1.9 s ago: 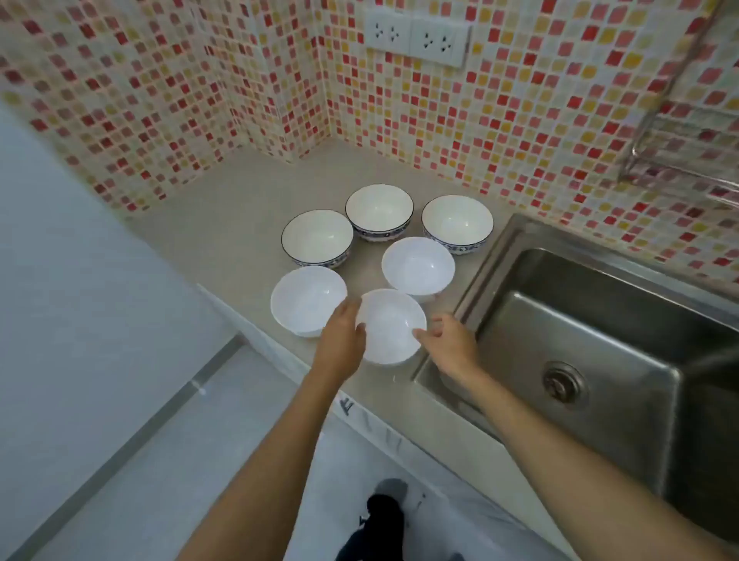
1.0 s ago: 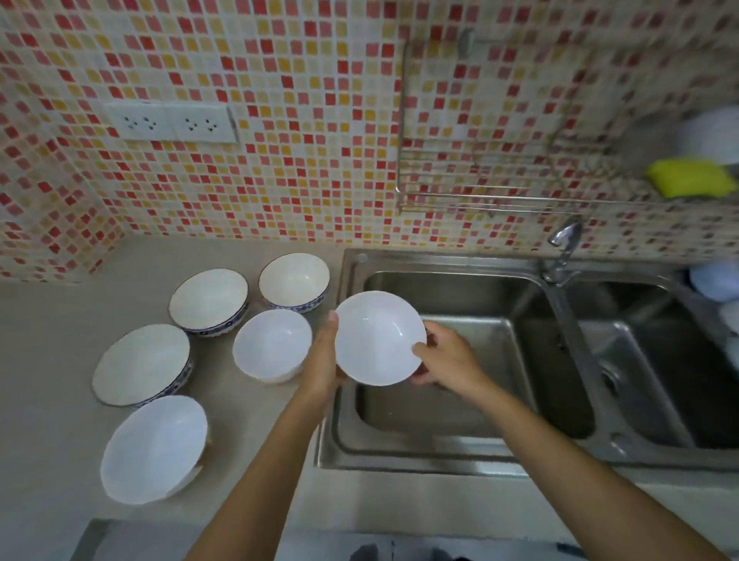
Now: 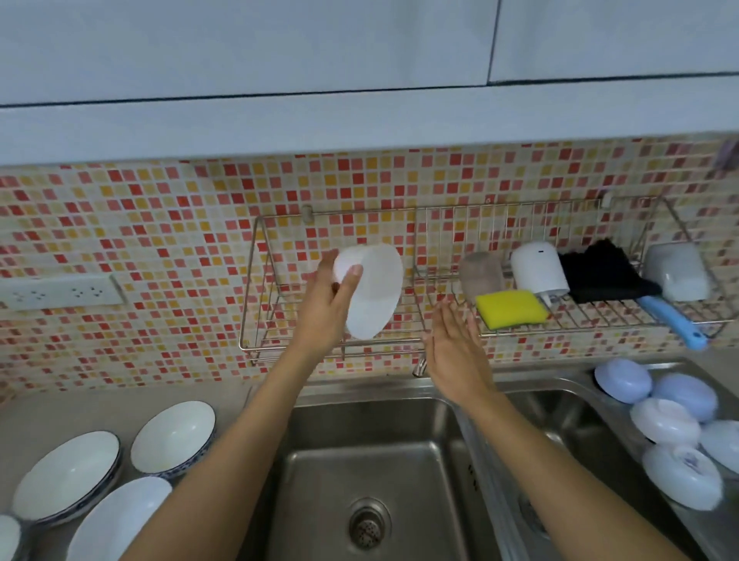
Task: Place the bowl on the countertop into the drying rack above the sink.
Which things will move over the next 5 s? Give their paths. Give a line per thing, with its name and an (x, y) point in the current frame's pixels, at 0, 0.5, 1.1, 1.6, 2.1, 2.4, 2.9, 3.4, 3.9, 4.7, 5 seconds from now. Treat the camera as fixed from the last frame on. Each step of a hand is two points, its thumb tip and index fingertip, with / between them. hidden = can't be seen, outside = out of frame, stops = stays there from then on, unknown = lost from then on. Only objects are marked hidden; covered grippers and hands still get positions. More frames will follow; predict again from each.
white bowl with orange bear print: (369, 290) (391, 308) (386, 310) (387, 306) (377, 304) stops
white bowl with green cartoon print: outside outside outside outside outside outside outside outside (153, 475) (295, 287) (311, 297)
left hand: (360, 267)/(350, 249) (399, 334)/(396, 285) (391, 338)/(398, 294) (387, 320)/(388, 289) (378, 318)/(372, 288) (225, 423)/(201, 388) outside outside (78, 467)/(111, 459) (299, 276)/(267, 241) (329, 314)/(311, 267)
right hand: (427, 329)/(437, 302) (425, 335)/(437, 307) (425, 335)/(437, 308) (420, 344)/(428, 319) (415, 344)/(426, 316) (281, 456)/(299, 408) outside outside (185, 481)/(188, 460) (383, 316)/(392, 293) (388, 322)/(407, 295)

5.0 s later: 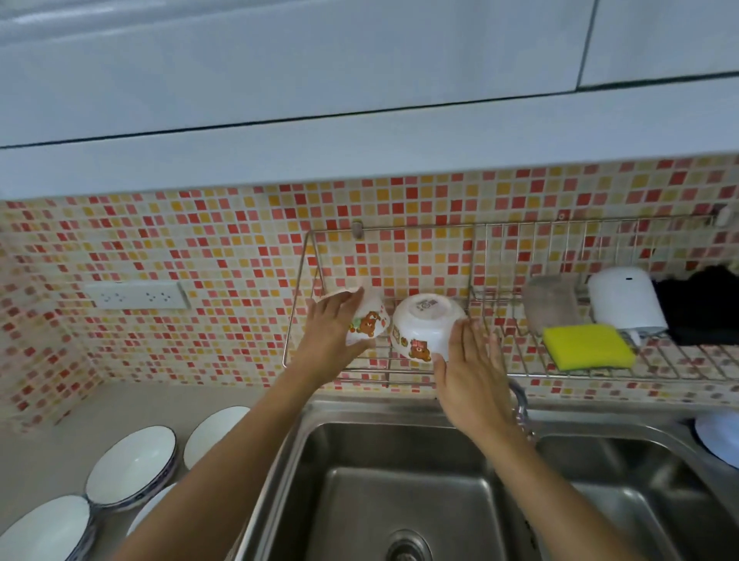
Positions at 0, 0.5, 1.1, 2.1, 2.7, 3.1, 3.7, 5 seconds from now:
white bowl with brown cartoon print: (150, 509) (150, 509) (150, 509) (150, 509) (174, 530) (216, 502) (325, 398) (442, 322)
left hand: (374, 336)/(358, 285) (369, 352)/(366, 303) (367, 356)/(351, 320) (200, 463)/(185, 438) outside/(141, 548) (188, 495)/(200, 491) (269, 384)/(297, 376) (443, 355)/(443, 293)
right hand: (438, 351)/(461, 321) (439, 352)/(459, 323) (438, 354)/(457, 327) (250, 483)/(283, 434) (204, 542)/(225, 514) (248, 527)/(258, 503) (378, 404)/(381, 392) (472, 358)/(500, 328)

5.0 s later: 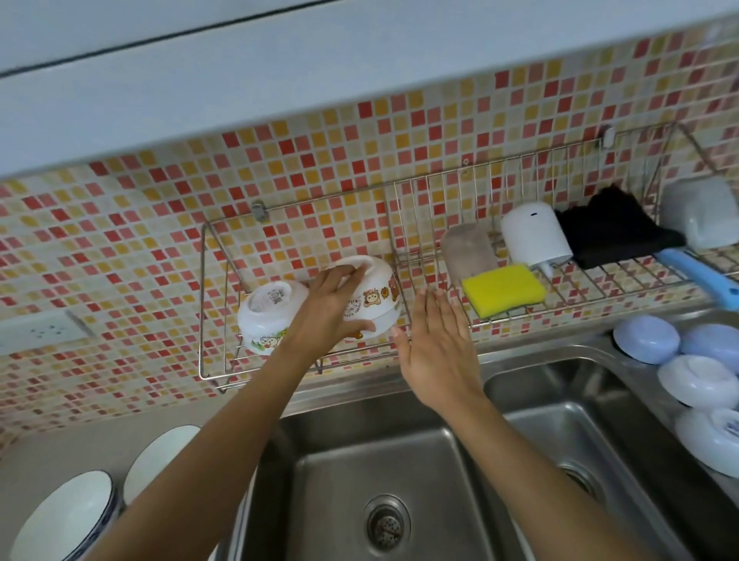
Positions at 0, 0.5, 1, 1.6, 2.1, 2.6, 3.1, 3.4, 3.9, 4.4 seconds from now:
blue floral bowl with dark rim: outside outside outside outside outside outside outside (167, 509) (241, 434) (220, 303)
left hand: (372, 327)/(361, 264) (371, 314)/(362, 274) (311, 315)/(290, 281) (212, 386)/(190, 347) outside outside outside (81, 524)/(116, 499) (137, 448)/(185, 419) (160, 294)/(126, 253)
right hand: (397, 324)/(422, 288) (398, 325)/(422, 291) (397, 320)/(415, 285) (257, 373)/(266, 328) outside outside outside (204, 517)/(213, 508) (291, 431)/(285, 418) (331, 318)/(366, 269)

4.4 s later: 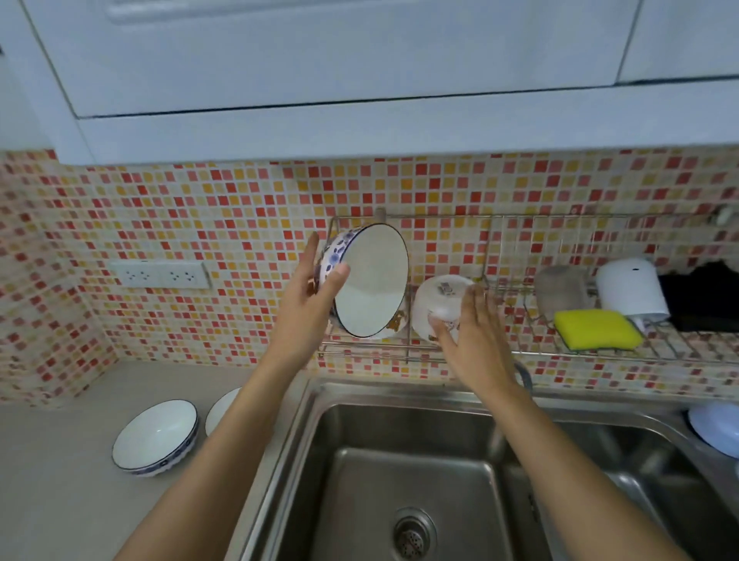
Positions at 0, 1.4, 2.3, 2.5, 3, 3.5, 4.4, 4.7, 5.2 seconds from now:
blue floral bowl with dark rim: (365, 280) (376, 305) (365, 307) stops
blue floral bowl with dark rim: (222, 411) (222, 411) (222, 411) (222, 411) (222, 411) (245, 418) (300, 431) (361, 412) (412, 313)
left hand: (341, 260)/(317, 225) (385, 340)/(381, 283) (371, 317)/(360, 291) (351, 368)/(341, 333) (205, 430)/(197, 427) (217, 439)/(213, 438) (246, 413)/(280, 407) (303, 395)/(331, 387) (362, 287)/(378, 283)
right hand: (435, 317)/(470, 284) (431, 334)/(472, 298) (430, 337)/(463, 300) (408, 363)/(436, 329) (246, 435)/(271, 411) (252, 431)/(274, 429) (330, 458)/(333, 440) (396, 441)/(396, 415) (477, 318)/(467, 316)

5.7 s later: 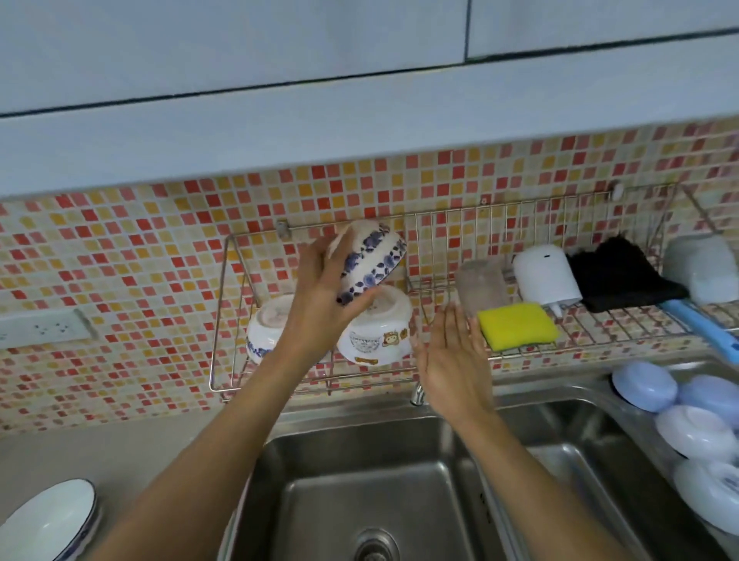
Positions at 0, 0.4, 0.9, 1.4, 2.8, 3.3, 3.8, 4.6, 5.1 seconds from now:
blue floral bowl with dark rim: (367, 260) (371, 302) (374, 315) stops
blue banded bowl with dark rim: (48, 523) (48, 523) (48, 523) (48, 523) (48, 523) (48, 523) (52, 531) (150, 511) (221, 459)
left hand: (379, 284)/(352, 228) (384, 340)/(383, 284) (381, 357)/(384, 292) (378, 327)/(369, 291) (191, 450)/(182, 409) outside outside (80, 529)/(98, 513) (117, 486)/(175, 450)
right hand: (417, 334)/(442, 307) (412, 336)/(441, 305) (411, 339)/(440, 309) (422, 375)/(431, 342) (228, 465)/(240, 413) (54, 551)/(100, 500) (59, 553)/(90, 532) (177, 535)/(184, 509) (269, 478)/(262, 451)

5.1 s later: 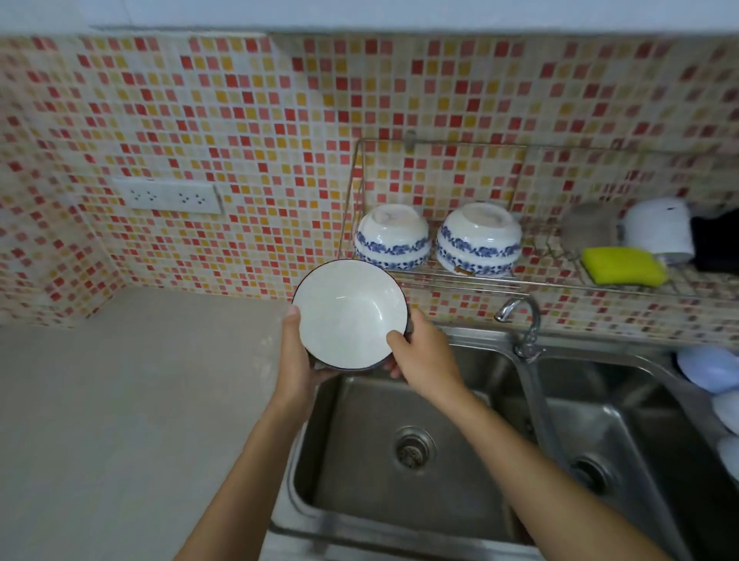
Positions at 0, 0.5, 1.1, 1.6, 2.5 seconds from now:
blue banded bowl with dark rim: (350, 315) (398, 185) (406, 210) (400, 223) (399, 229)
left hand: (293, 303)/(322, 296) (380, 172)/(348, 147) (408, 255)/(406, 194) (404, 266)/(401, 207) (406, 258)/(405, 209)
right hand: (392, 332)/(388, 312) (469, 251)/(499, 218) (464, 262)/(501, 230) stops

